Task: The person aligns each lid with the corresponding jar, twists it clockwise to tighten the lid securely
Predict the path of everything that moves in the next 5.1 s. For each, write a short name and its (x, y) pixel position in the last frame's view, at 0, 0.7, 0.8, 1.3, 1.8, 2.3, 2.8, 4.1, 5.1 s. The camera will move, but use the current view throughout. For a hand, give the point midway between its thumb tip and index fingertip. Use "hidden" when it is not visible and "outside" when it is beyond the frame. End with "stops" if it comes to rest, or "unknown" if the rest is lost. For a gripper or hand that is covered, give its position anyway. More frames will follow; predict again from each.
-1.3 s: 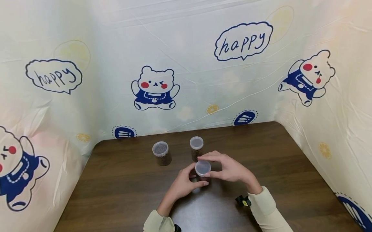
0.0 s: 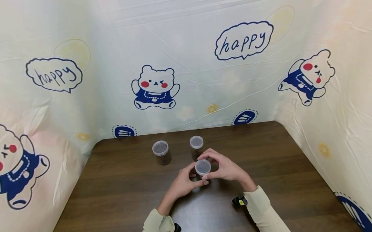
round translucent plastic lid: (203, 166) (203, 167) (203, 167) (203, 167) (203, 167) (203, 166) (202, 166) (204, 169) (209, 160)
clear jar with dark contents: (203, 175) (203, 175) (203, 175) (203, 175) (203, 175) (203, 175) (202, 175) (204, 178) (208, 168)

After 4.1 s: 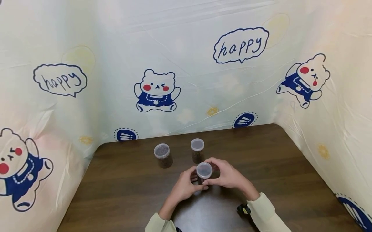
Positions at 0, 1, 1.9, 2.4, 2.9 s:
round translucent plastic lid: (204, 169) (209, 160) (225, 148) (231, 143) (234, 140)
clear jar with dark contents: (204, 178) (208, 168) (223, 156) (230, 151) (233, 148)
left hand: (201, 179) (206, 170) (219, 158) (225, 153) (228, 149)
right hand: (197, 174) (202, 165) (217, 153) (224, 148) (227, 143)

